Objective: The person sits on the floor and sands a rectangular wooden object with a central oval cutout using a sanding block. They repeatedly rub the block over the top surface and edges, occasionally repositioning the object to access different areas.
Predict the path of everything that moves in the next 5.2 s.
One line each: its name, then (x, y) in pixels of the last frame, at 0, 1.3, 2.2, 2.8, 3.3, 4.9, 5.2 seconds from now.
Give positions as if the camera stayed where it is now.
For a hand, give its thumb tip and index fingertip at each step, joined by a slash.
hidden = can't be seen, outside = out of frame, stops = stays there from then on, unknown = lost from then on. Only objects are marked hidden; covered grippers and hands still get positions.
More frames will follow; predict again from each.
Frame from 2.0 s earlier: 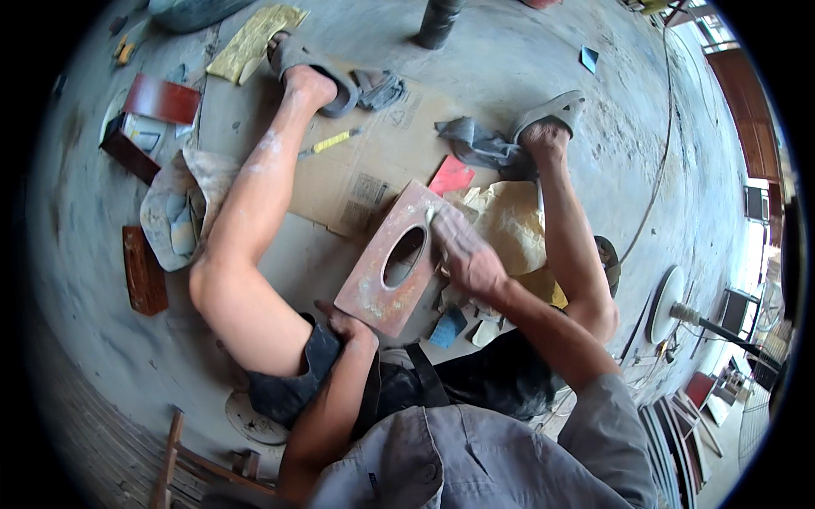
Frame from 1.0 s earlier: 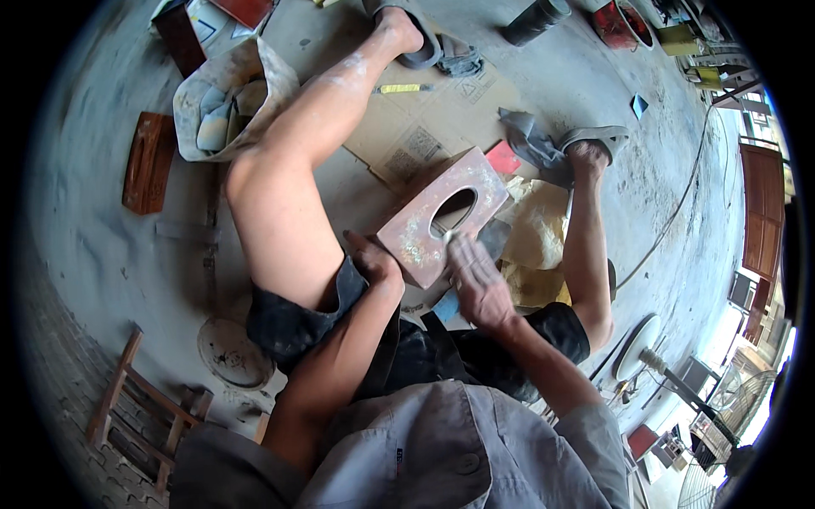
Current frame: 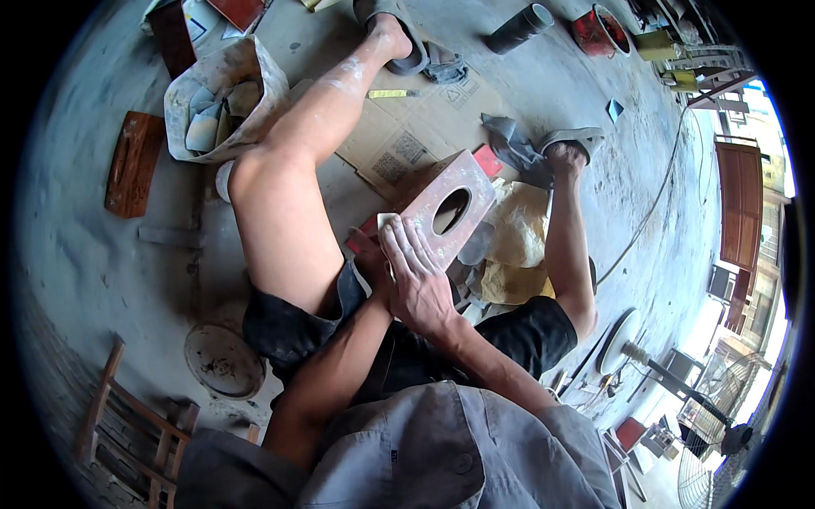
small sanding block with sandpaper: (391, 229) (434, 245) (403, 258) (412, 236) (387, 240) (438, 258) (440, 255)
left hand: (354, 229)/(391, 249) (361, 241)/(387, 231) (364, 239)/(394, 228) (369, 235)/(400, 223) (361, 239)/(390, 230) (351, 228)/(380, 220) (347, 226)/(378, 217)
right hand: (399, 284)/(393, 237) (420, 282)/(429, 245) (402, 288)/(405, 250) (411, 272)/(408, 231) (406, 270)/(392, 234) (436, 292)/(433, 255) (440, 291)/(441, 253)

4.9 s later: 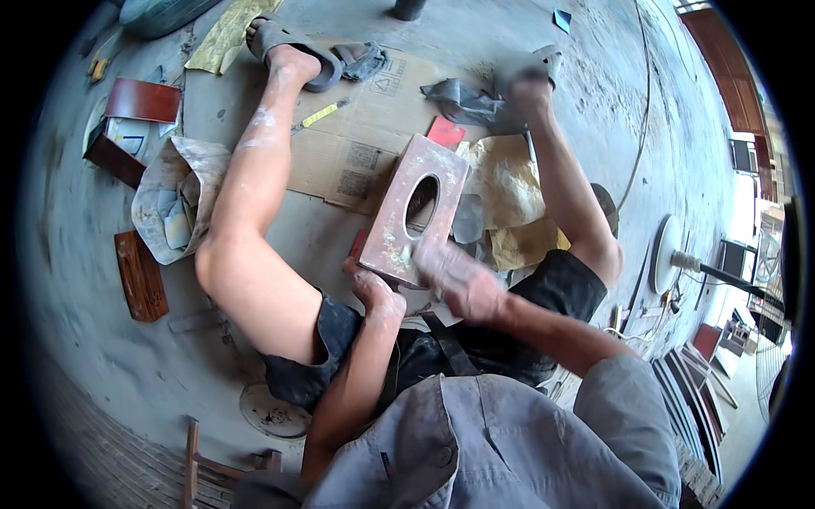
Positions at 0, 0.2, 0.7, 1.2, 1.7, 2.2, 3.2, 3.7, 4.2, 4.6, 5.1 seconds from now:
wooden tissue box with oval cutout: (415, 210) (409, 211) (392, 205) (384, 206) (397, 216) (417, 196) (413, 200) (416, 198) (415, 201) (414, 212) (409, 197)
small sanding block with sandpaper: (424, 255) (425, 250) (430, 208) (410, 212) (431, 144) (353, 215) (389, 237) (388, 202) (320, 187) (423, 139) (379, 207)
left hand: (340, 253)/(367, 233) (336, 253)/(363, 231) (327, 236)/(348, 217) (331, 231)/(349, 210) (323, 245)/(348, 230) (324, 228)/(365, 223) (328, 232)/(370, 227) (330, 236)/(365, 224) (330, 237)/(349, 225) (326, 243)/(360, 226) (321, 239)/(349, 225)
right hand: (437, 287)/(416, 254) (441, 284)/(424, 249) (445, 248)/(429, 207) (412, 253)/(406, 215) (423, 160)/(424, 146) (380, 249)/(351, 215) (419, 277)/(393, 239) (394, 241)/(383, 204) (333, 226)/(323, 175) (402, 178)/(420, 134) (379, 261)/(381, 211)

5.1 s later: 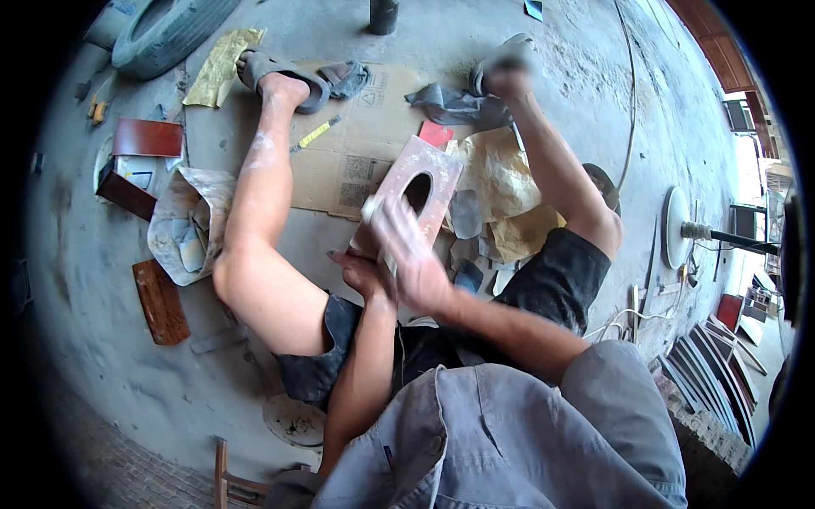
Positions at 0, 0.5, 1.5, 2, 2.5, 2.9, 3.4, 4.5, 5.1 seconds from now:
wooden tissue box with oval cutout: (410, 201) (411, 218) (420, 272) (425, 268) (424, 280) (426, 276) (421, 273) stops
small sanding block with sandpaper: (377, 211) (494, 245) (492, 223) (510, 275) (458, 316) (451, 322) (439, 341) (445, 324) (410, 342)
left hand: (330, 250)/(356, 235) (333, 251)/(360, 233) (331, 308)/(363, 290) (329, 303)/(363, 282) (355, 316)/(379, 290) (344, 319)/(379, 290) (330, 324)/(366, 288) (330, 324)/(366, 287) (336, 321)/(373, 287)
right hand: (383, 262)/(379, 214) (510, 247)/(494, 230) (487, 262)/(489, 212) (524, 305)/(516, 259) (478, 347)/(453, 324) (481, 344)/(455, 320) (470, 369)/(441, 349) (473, 364)/(444, 345) (445, 376)/(416, 350)

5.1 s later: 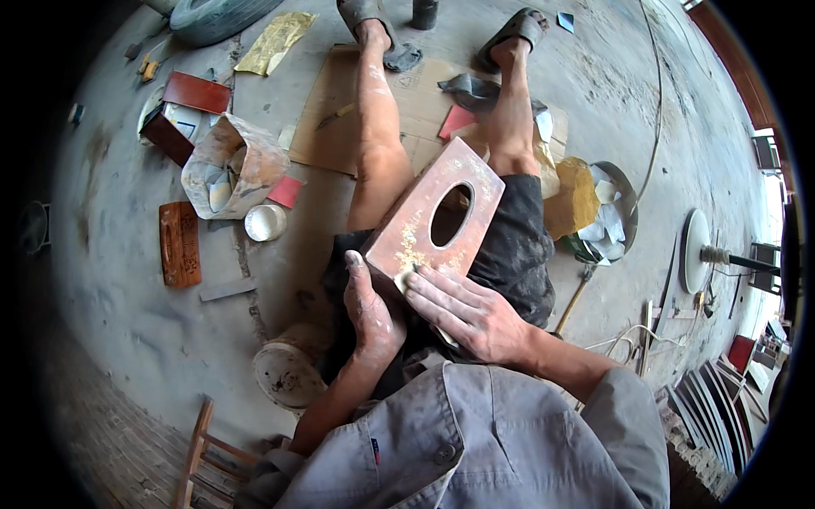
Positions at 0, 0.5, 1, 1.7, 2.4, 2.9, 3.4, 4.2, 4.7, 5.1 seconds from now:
wooden tissue box with oval cutout: (436, 223) (434, 222) (433, 222) (429, 225) (424, 227) (422, 226) (428, 235) (435, 241) (446, 246) (445, 245)
small sanding block with sandpaper: (410, 282) (424, 291) (363, 265) (402, 225) (420, 250) (458, 217) (527, 155) (480, 247) (505, 206) (527, 173)
left hand: (342, 256)/(384, 237) (341, 256)/(384, 237) (340, 270)/(375, 252) (337, 265)/(375, 245) (332, 270)/(368, 249) (331, 268)/(360, 253) (337, 258)/(369, 247) (376, 256)/(389, 246) (322, 262)/(388, 236) (337, 264)/(394, 240)
right hand: (442, 329)/(414, 288) (451, 331)/(424, 292) (402, 316)/(368, 271) (419, 281)/(399, 230) (440, 303)/(420, 257) (476, 264)/(461, 222) (538, 192)/(531, 147) (481, 296)/(484, 249) (493, 257)/(501, 209) (513, 207)/(522, 170)

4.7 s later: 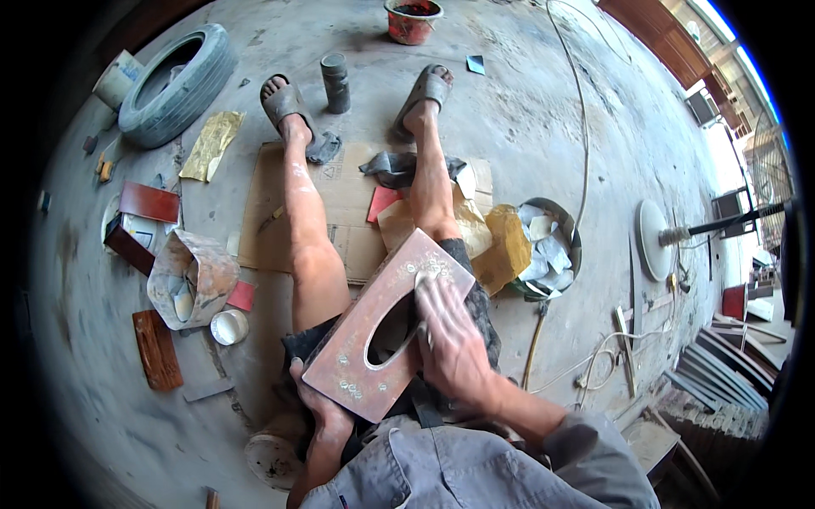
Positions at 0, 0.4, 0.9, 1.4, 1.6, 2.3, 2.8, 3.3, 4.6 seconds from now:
wooden tissue box with oval cutout: (388, 326) (382, 326) (383, 329) (393, 318) (382, 327) (384, 328) (391, 327) (378, 328) (362, 268)
small sanding block with sandpaper: (428, 282) (443, 245) (418, 241) (332, 348) (401, 244) (399, 285) (452, 237) (430, 253) (478, 326)
left hand: (282, 359)/(333, 328) (293, 361)/(342, 329) (300, 357)/(334, 333) (306, 360)/(332, 335) (294, 359)/(343, 330) (304, 354)/(350, 329) (305, 352)/(350, 326) (298, 355)/(342, 330) (295, 293)/(312, 261)
right hand: (427, 331)/(424, 287) (436, 280)/(438, 244) (415, 288)/(413, 242) (362, 396)/(328, 356) (402, 300)/(399, 248) (420, 323)/(397, 286) (473, 256)/(459, 224) (445, 289)/(429, 251) (502, 325)/(490, 315)

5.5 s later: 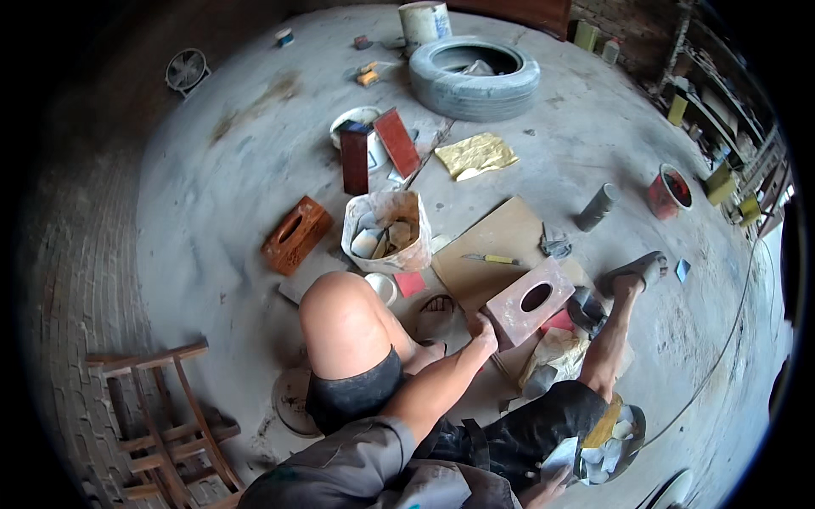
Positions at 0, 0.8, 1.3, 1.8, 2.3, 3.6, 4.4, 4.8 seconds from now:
small sanding block with sandpaper: (560, 458) hidden hidden hidden hidden (514, 445) hidden hidden
left hand: (477, 296)/(491, 298) (466, 263)/(463, 274) (511, 218)/(513, 212) (457, 271)/(454, 273) (456, 336)/(451, 338) (554, 375)/(549, 371) (567, 381)/(561, 377) (566, 382)/(560, 378)
right hand: (548, 473)/(567, 465) (533, 477)/(523, 473) (532, 482)/(523, 480) (599, 462)/(598, 462) (519, 392)/(526, 394) (516, 445)/(519, 442) (517, 440)/(535, 443) (527, 427)/(541, 433)

